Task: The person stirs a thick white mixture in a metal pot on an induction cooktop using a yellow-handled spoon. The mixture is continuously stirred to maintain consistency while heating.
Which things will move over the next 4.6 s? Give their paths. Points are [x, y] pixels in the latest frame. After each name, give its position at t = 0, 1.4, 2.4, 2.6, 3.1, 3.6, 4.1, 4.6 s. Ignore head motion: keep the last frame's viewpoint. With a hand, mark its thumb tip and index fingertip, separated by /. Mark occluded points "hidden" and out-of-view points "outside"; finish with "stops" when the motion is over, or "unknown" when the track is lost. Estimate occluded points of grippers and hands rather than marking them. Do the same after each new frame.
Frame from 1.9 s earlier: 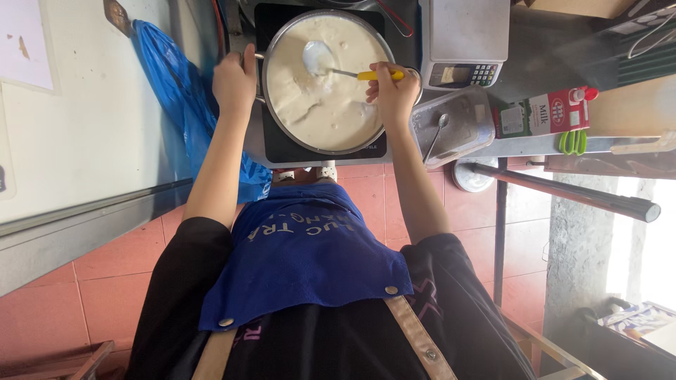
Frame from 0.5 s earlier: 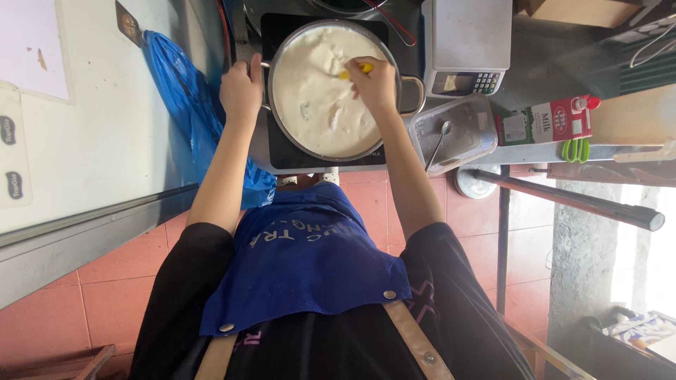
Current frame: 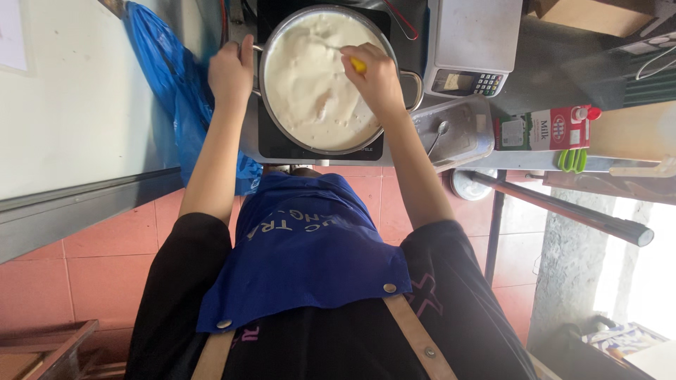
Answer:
yellow-handled metal spoon: [346, 56] [363, 108] [335, 136] [342, 129] [372, 106] [366, 144] [358, 132] [381, 128]
right hand: [343, 63]/[345, 50] [377, 112]/[375, 107] [343, 131]/[341, 132] [356, 119]/[346, 121] [384, 110]/[381, 101] [375, 177]/[376, 156] [366, 155]/[367, 139] [388, 164]/[390, 141]

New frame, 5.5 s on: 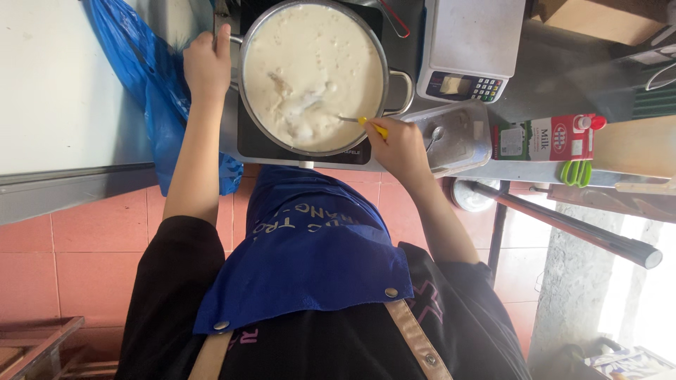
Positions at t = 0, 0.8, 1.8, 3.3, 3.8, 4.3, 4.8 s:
yellow-handled metal spoon: [360, 121] [351, 121] [358, 109] [374, 68] [346, 66] [328, 65] [329, 69]
right hand: [367, 126]/[370, 119] [356, 130]/[356, 124] [363, 145]/[366, 121] [371, 55]/[373, 61] [351, 51]/[350, 54] [335, 52]/[336, 53] [332, 53]/[333, 57]

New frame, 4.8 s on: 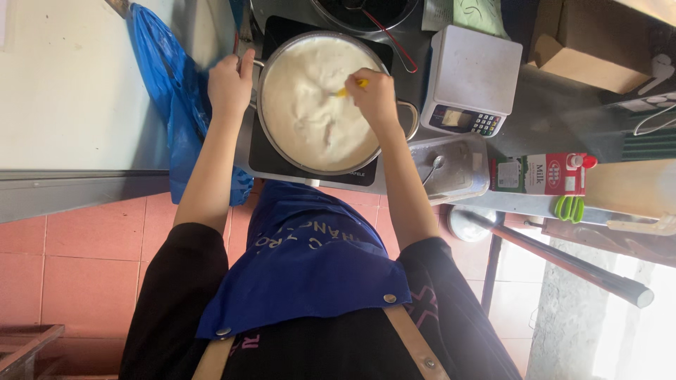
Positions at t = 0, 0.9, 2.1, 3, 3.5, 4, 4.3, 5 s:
yellow-handled metal spoon: [342, 93] [335, 86] [356, 107] [375, 111] [355, 129] [339, 102] [355, 114] [383, 90]
right hand: [346, 79]/[347, 82] [341, 77]/[342, 76] [367, 113]/[369, 103] [381, 107]/[383, 104] [378, 113]/[370, 120] [344, 136]/[346, 116] [368, 108]/[368, 108] [383, 124]/[387, 108]

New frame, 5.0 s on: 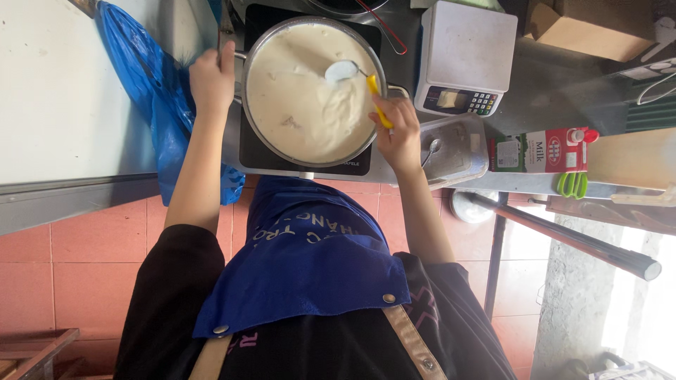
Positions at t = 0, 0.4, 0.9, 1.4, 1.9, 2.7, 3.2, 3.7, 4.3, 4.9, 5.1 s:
yellow-handled metal spoon: [371, 79] [368, 101] [358, 115] [376, 107] [381, 111] [366, 121] [382, 102] [371, 77] [339, 73] [331, 84] [308, 117]
left hand: [232, 44]/[223, 68] [232, 43]/[222, 67] [234, 44]/[224, 68] [235, 45]/[227, 70] [236, 45]/[228, 69] [236, 45]/[226, 68] [233, 41]/[223, 65] [236, 44]/[229, 70] [239, 48]/[232, 71] [237, 49]/[230, 72] [220, 86]/[216, 106]
right hand: [373, 115]/[376, 98] [375, 98]/[376, 100] [386, 102]/[377, 110] [382, 130]/[387, 117] [384, 145]/[390, 130] [376, 102]/[379, 113] [392, 89]/[393, 102] [382, 67]/[381, 77] [352, 59]/[350, 62] [340, 65]/[342, 69] [309, 102]/[312, 103]

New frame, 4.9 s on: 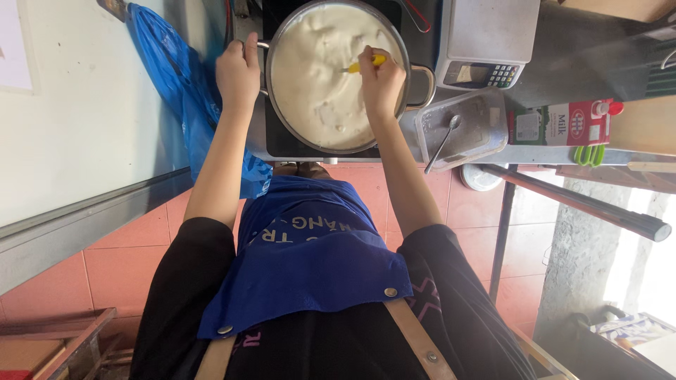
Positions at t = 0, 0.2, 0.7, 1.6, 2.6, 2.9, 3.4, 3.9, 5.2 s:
yellow-handled metal spoon: [354, 68] [329, 103] [294, 157] [291, 171] [368, 121] [342, 127] [350, 123] [359, 120] [357, 117]
left hand: [254, 34]/[247, 60] [238, 76]/[235, 96] [199, 157]/[201, 176] [189, 162]/[192, 181] [216, 38]/[211, 69] [222, 41]/[216, 68] [228, 45]/[222, 72] stops
right hand: [364, 47]/[366, 50] [331, 88]/[334, 89] [286, 154]/[289, 152] [284, 173]/[285, 169] [370, 128]/[374, 128] [359, 112]/[356, 113] [371, 117]/[367, 117] [384, 121]/[378, 122] [377, 128]/[373, 125]

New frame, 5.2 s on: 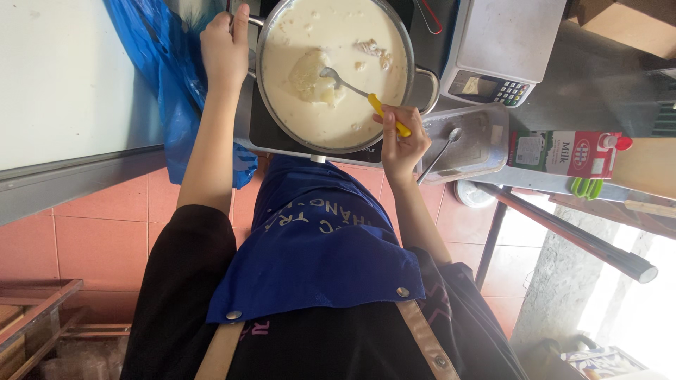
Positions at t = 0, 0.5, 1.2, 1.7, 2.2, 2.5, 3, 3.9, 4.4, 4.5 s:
yellow-handled metal spoon: [370, 97] [370, 95] [389, 96] [413, 63] [357, 50] [361, 43] [360, 44] [412, 49] [382, 88] [379, 86]
left hand: [245, 8]/[234, 39] [245, 9]/[235, 38] [244, 8]/[233, 38] [246, 7]/[234, 37] [247, 8]/[239, 38] [249, 6]/[239, 36] [253, 8]/[243, 41] [259, 10]/[248, 37] stops
right hand: [389, 111]/[385, 108] [369, 122]/[375, 116] [394, 103]/[396, 104] [414, 78]/[416, 77] [373, 36]/[373, 37] [369, 21]/[369, 24] [367, 21]/[365, 25] [401, 82]/[409, 67] [401, 85]/[397, 85] [403, 81]/[396, 81]

